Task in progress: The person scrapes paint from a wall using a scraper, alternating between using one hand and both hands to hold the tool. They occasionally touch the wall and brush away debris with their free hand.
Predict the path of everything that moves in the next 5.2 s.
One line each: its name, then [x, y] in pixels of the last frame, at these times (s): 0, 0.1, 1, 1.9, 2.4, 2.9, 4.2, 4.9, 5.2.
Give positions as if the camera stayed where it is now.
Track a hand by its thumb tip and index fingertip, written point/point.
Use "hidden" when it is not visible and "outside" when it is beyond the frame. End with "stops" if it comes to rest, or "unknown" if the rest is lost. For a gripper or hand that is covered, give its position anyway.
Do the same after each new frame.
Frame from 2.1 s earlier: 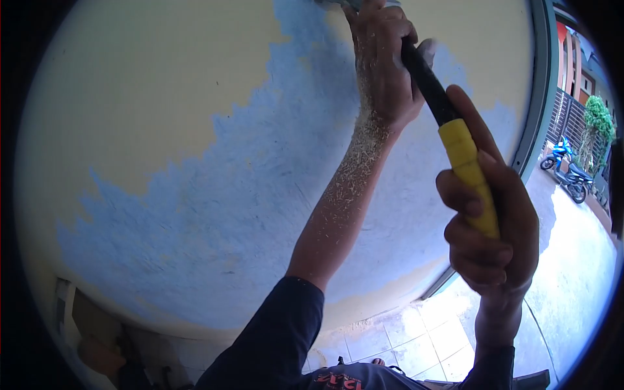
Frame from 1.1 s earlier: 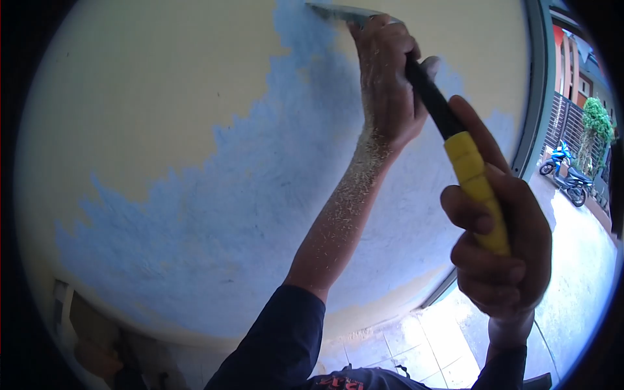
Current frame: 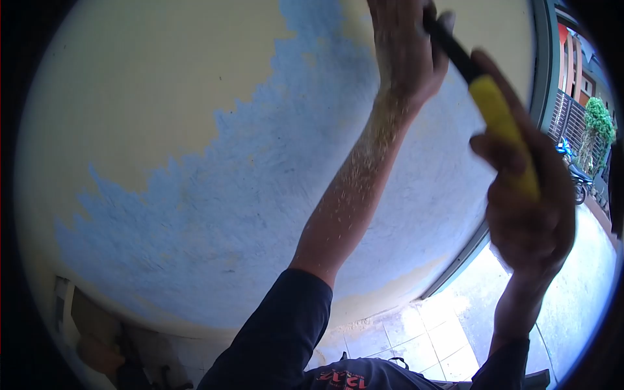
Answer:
paint scraper with black and yellow handle: [444, 39] [442, 114] [459, 75] [501, 225] [459, 262] [430, 285] [452, 228] [447, 236] [438, 206]
left hand: [447, 34]/[430, 26] [464, 87]/[441, 77] [462, 51]/[448, 51] [385, 280]/[382, 257] [288, 350]/[291, 344] [279, 322]/[279, 329] [297, 332]/[291, 331] [338, 302]/[337, 293] [416, 224]/[436, 201]
right hand: [525, 125]/[474, 93] [501, 194]/[464, 156] [522, 154]/[484, 117] [488, 296]/[496, 262] [435, 324]/[442, 300] [413, 340]/[402, 329] [463, 279]/[446, 264] [451, 300]/[447, 272] [461, 270]/[442, 240]

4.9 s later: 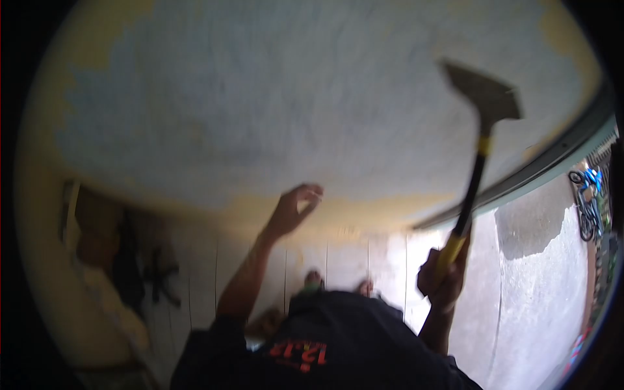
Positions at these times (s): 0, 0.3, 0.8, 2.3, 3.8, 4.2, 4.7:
paint scraper with black and yellow handle: [478, 171] [489, 112] [523, 106] [575, 81] hidden hidden hidden
left hand: [316, 203]/[318, 192] [454, 110]/[503, 82] [528, 117]/[525, 90] unknown
right hand: [452, 263]/[460, 219] [491, 233]/[477, 169] [538, 203]/[519, 132] unknown

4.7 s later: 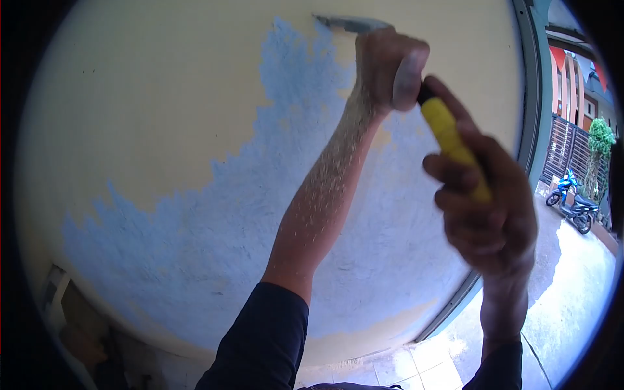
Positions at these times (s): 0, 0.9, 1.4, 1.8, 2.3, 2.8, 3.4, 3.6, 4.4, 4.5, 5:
paint scraper with black and yellow handle: [422, 93] [425, 49] [418, 97] [426, 99] [426, 52] [435, 115] [443, 110] [444, 87] [438, 132] [441, 87] [438, 174]
left hand: [426, 69]/[400, 75] [430, 37]/[407, 41] [420, 58]/[396, 68] [436, 63]/[415, 59] [427, 28]/[412, 39] [445, 70]/[429, 67] [444, 83]/[423, 82] [451, 63]/[426, 69] [446, 92]/[417, 88] [452, 79]/[416, 72] [444, 141]/[423, 135]
right hand: [471, 135]/[427, 105] [485, 90]/[441, 76] [468, 120]/[421, 84] [472, 122]/[428, 86] [476, 90]/[422, 81] [482, 128]/[440, 103] [484, 137]/[443, 109] [487, 122]/[443, 99] [481, 147]/[440, 119] [486, 124]/[443, 96] [469, 192]/[439, 163]

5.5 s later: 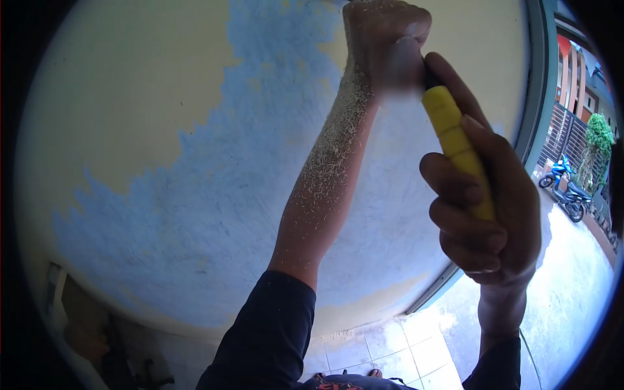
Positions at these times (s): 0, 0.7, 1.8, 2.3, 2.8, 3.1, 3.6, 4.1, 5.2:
paint scraper with black and yellow handle: [431, 80] [404, 112] [423, 101] [427, 132] [395, 207] [394, 255] [394, 235] [405, 223] [418, 201]
left hand: [440, 57]/[403, 59] [408, 56]/[383, 59] [427, 73]/[402, 77] [436, 102]/[409, 93] [354, 257]/[353, 236] [253, 318]/[272, 315] [309, 328]/[308, 320] [282, 190]/[301, 166] [414, 202]/[411, 180]
right hand: [476, 130]/[430, 96] [451, 140]/[400, 99] [470, 154]/[425, 112] [464, 181]/[431, 144] [406, 308]/[406, 262] [418, 310]/[395, 295] [408, 306]/[411, 272] [419, 304]/[417, 257] [453, 260]/[430, 228]

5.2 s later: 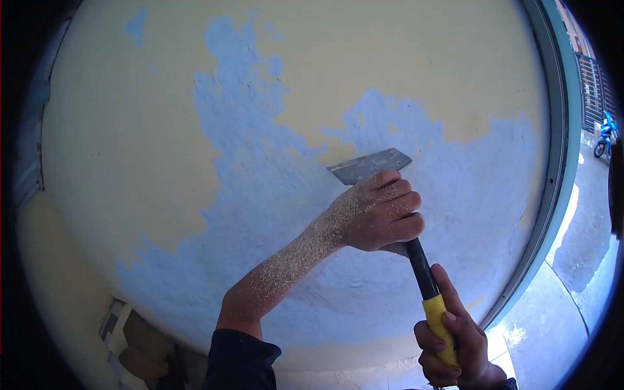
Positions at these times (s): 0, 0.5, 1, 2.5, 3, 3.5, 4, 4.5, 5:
paint scraper with black and yellow handle: [413, 249] [411, 229] [410, 222] [395, 196] [388, 168] [385, 115] [390, 102] [372, 92] [524, 259]
left hand: [414, 247]/[403, 227] [418, 238]/[399, 215] [419, 223]/[397, 200] [396, 196]/[382, 170] [391, 173]/[378, 145] [384, 127]/[365, 96] [393, 110]/[352, 85] [369, 99]/[357, 51] [339, 376]/[350, 363]
right hand: [448, 314]/[434, 274] [451, 301]/[435, 262] [454, 287]/[437, 247] [440, 278]/[419, 228] [443, 255]/[415, 207] [457, 204]/[415, 167] [493, 188]/[439, 152] [473, 185]/[419, 130] [502, 335]/[517, 296]

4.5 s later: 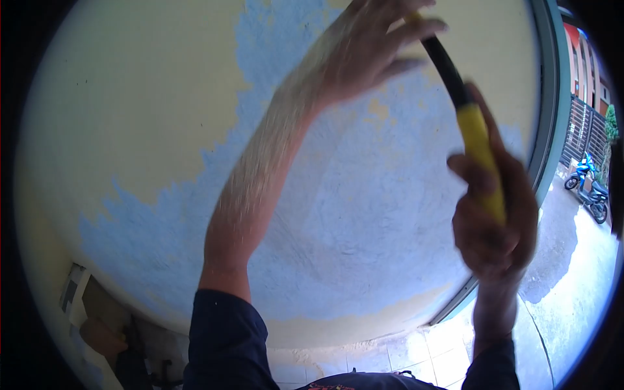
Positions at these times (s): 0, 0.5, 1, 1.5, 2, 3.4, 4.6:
paint scraper with black and yellow handle: [444, 63] [505, 242] [444, 209] [439, 182] [459, 167] [460, 164] [456, 136]
left hand: [425, 69]/[430, 30] [311, 352]/[321, 339] [293, 270]/[289, 259] [292, 52]/[311, 9] [318, 54]/[327, 10] [326, 67]/[317, 12] unknown
right hand: [508, 148]/[469, 103] [489, 305]/[497, 274] [468, 268]/[447, 244] [465, 254]/[452, 222] [483, 234]/[477, 205] [482, 216]/[481, 186] [480, 203]/[479, 173]

